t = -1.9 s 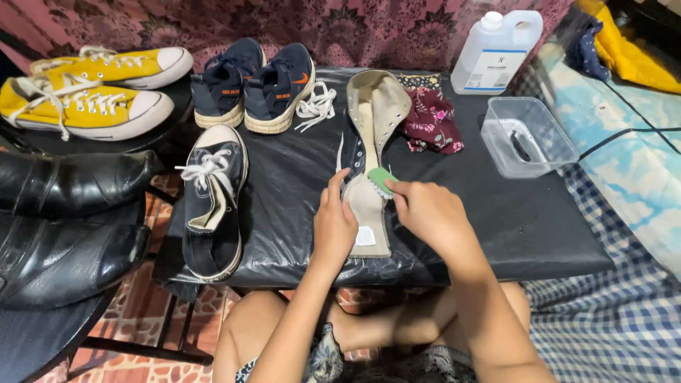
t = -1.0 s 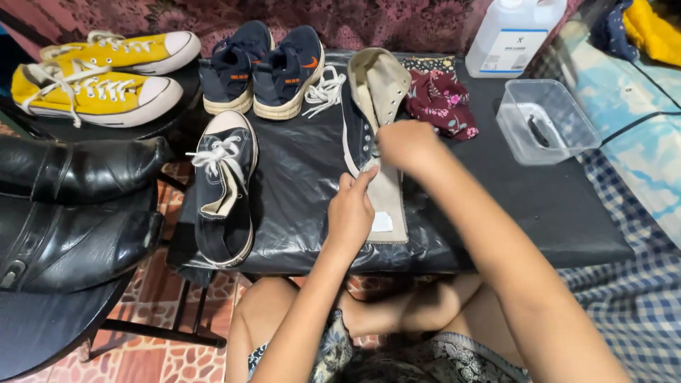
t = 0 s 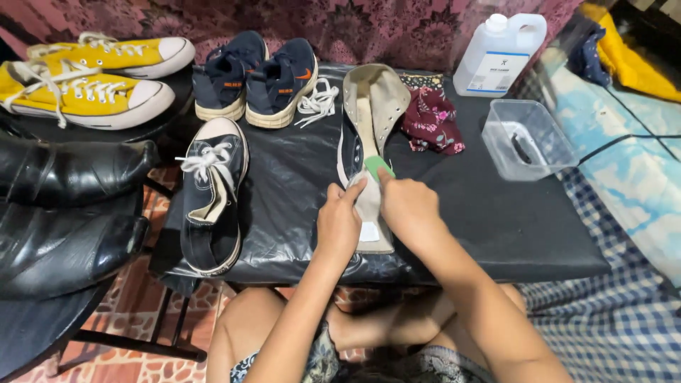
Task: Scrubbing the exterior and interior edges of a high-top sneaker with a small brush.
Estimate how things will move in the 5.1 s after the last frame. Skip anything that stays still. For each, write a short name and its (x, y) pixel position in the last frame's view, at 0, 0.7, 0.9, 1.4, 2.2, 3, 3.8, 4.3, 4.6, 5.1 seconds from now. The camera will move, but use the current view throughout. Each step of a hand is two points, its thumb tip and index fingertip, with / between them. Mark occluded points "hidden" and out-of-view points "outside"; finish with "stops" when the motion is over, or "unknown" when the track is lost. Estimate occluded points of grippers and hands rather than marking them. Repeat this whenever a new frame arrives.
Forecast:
small green scrub brush: (381, 172) (391, 171) (400, 237) (435, 224) (375, 195) (392, 173) (416, 169) (434, 96) (396, 94) (400, 95)
unlaced black high-top sneaker: (369, 149) (365, 141) (364, 147) (366, 149) (364, 153) (364, 148) (370, 132) (370, 134) (364, 138) (363, 130)
left hand: (350, 202)/(363, 184) (354, 199)/(367, 179) (352, 203)/(365, 183) (362, 203)/(364, 182) (351, 205)/(339, 171) (346, 203)/(343, 167) (370, 132)/(379, 114) (357, 153)/(354, 97) (352, 154)/(356, 100) (351, 139)/(325, 98)
right hand: (391, 190)/(383, 176) (393, 193)/(388, 172) (407, 278)/(403, 235) (451, 254)/(441, 229) (392, 220)/(376, 201) (404, 193)/(397, 173) (420, 187)/(424, 166) (412, 121)/(430, 130) (379, 125)/(395, 125) (370, 130)/(387, 124)

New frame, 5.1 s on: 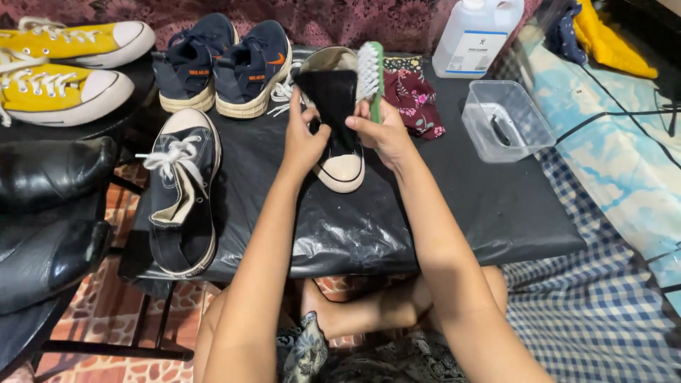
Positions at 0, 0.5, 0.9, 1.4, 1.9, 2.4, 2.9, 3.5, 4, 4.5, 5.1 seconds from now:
small green scrub brush: (372, 83) (352, 148) (333, 228) (321, 231) (325, 199) (317, 220) (334, 155) (350, 161) (337, 150) (364, 192) (375, 244)
unlaced black high-top sneaker: (336, 120) (331, 133) (331, 138) (329, 137) (328, 141) (330, 139) (330, 137) (331, 141) (328, 137) (332, 147) (333, 146)
left hand: (325, 130)/(296, 88) (309, 200)/(305, 172) (303, 222)/(311, 208) (308, 228)/(311, 209) (313, 228)/(315, 211) (309, 227)/(311, 209) (310, 226)/(307, 207) (329, 234)/(298, 196) (331, 233)/(317, 207) (347, 243)/(344, 265) (329, 245)/(337, 260)
right hand: (343, 120)/(361, 113) (356, 165)/(354, 149) (343, 240)/(332, 229) (330, 244)/(324, 238) (337, 220)/(338, 216) (329, 232)/(331, 228) (344, 171)/(342, 160) (356, 188)/(349, 166) (347, 174)/(337, 156) (375, 211)/(376, 184) (388, 260)/(377, 234)

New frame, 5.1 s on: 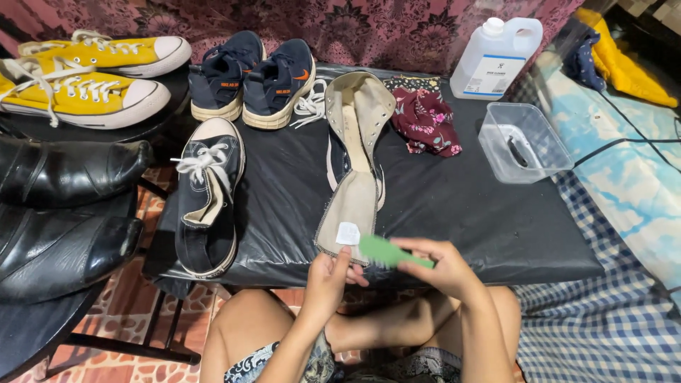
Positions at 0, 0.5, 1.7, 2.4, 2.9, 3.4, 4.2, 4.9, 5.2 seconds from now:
small green scrub brush: (392, 253) (388, 253) (385, 251) (389, 260) (385, 237) (388, 255) (384, 248) (387, 253) (385, 242)
left hand: (347, 251)/(354, 266) (343, 251)/(355, 278) (344, 253)/(356, 274) (348, 265)/(357, 289) (347, 267)/(359, 289) (347, 266)/(357, 290) (345, 268)/(356, 291) (347, 266)/(359, 290) (354, 267)/(361, 287)
right hand: (404, 270)/(394, 243) (402, 268)/(391, 243) (399, 267)/(389, 241) (405, 273)/(392, 250) (394, 253)/(392, 228) (402, 269)/(392, 244) (398, 265)/(392, 239) (401, 267)/(393, 243) (389, 258)/(386, 233)

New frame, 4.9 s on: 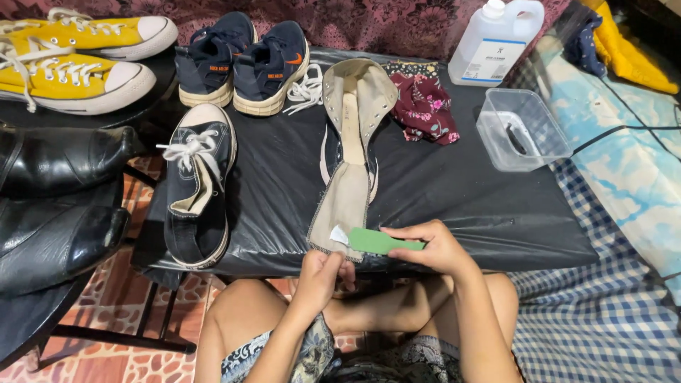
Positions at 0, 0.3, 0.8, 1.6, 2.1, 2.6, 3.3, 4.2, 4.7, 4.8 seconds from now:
small green scrub brush: (381, 243) (380, 232) (377, 225) (379, 236) (379, 230) (378, 239) (379, 251) (380, 251) (379, 230) (378, 230)
right hand: (396, 257)/(387, 232) (383, 248)/(381, 223) (382, 240)/(379, 217) (392, 251)/(384, 225) (391, 246)/(384, 220) (391, 255)/(382, 228) (394, 264)/(383, 239) (396, 264)/(385, 239) (388, 246)/(386, 220) (389, 248)/(386, 221)

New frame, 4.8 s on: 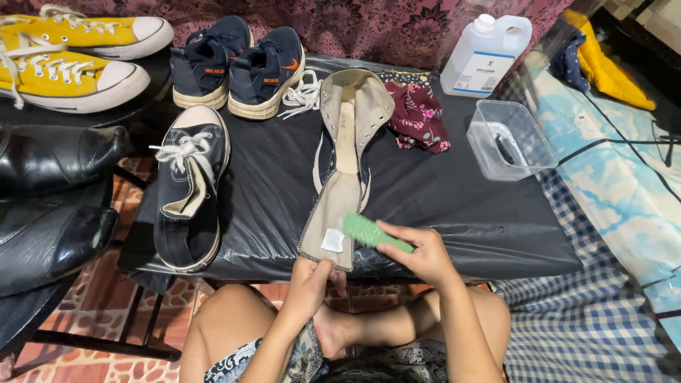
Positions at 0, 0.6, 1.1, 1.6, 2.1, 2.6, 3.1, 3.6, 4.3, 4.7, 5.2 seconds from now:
small green scrub brush: (373, 233) (376, 231) (376, 262) (374, 233) (373, 241) (364, 203) (365, 205) (348, 192) (335, 227) (330, 219) (330, 237)
left hand: (331, 264)/(339, 285) (331, 265)/(341, 286) (329, 266)/(337, 283) (330, 265)/(336, 284) (329, 266)/(335, 284) (329, 266)/(335, 282) (327, 267)/(335, 279) (326, 265)/(335, 276) (325, 265)/(340, 264) (324, 267)/(339, 267) (326, 266)/(340, 270)
right hand: (383, 250)/(381, 224) (385, 246)/(383, 221) (393, 274)/(379, 251) (382, 250)/(381, 224) (384, 257)/(377, 231) (374, 215)/(376, 196) (375, 217)/(378, 197) (358, 205)/(362, 186) (351, 241)/(348, 221) (343, 235)/(346, 214) (344, 253)/(341, 232)

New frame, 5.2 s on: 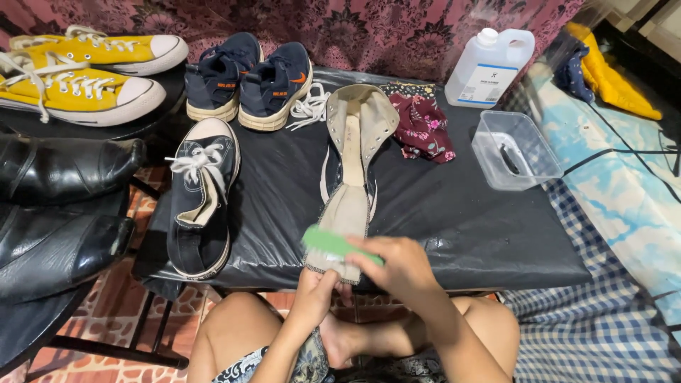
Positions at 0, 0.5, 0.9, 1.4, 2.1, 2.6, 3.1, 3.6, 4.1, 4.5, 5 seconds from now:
small green scrub brush: (338, 246) (388, 187) (406, 202) (397, 198) (419, 188) (415, 101) (373, 118) (366, 130) (374, 167) (413, 134) (423, 180)
unlaced black high-top sneaker: (351, 168) (353, 168) (363, 155) (357, 159) (359, 160) (357, 161) (355, 157) (351, 160) (348, 188) (352, 183) (362, 188)
left hand: (334, 275)/(347, 279) (343, 268)/(351, 287) (382, 124)/(386, 149) (355, 156)/(347, 138) (359, 155)/(349, 127) (359, 146)/(343, 112) (355, 149)/(339, 145) (336, 150)/(335, 142) (346, 173)/(346, 164) (353, 172)/(350, 163) (364, 202)/(351, 184)
right hand: (352, 261)/(349, 241) (395, 204)/(401, 190) (415, 219)/(418, 206) (411, 213)/(409, 208) (424, 206)/(424, 200) (386, 127)/(408, 135) (370, 139)/(384, 135) (372, 154)/(383, 148) (389, 188)/(392, 177) (401, 161)/(408, 152) (403, 199)/(408, 200)

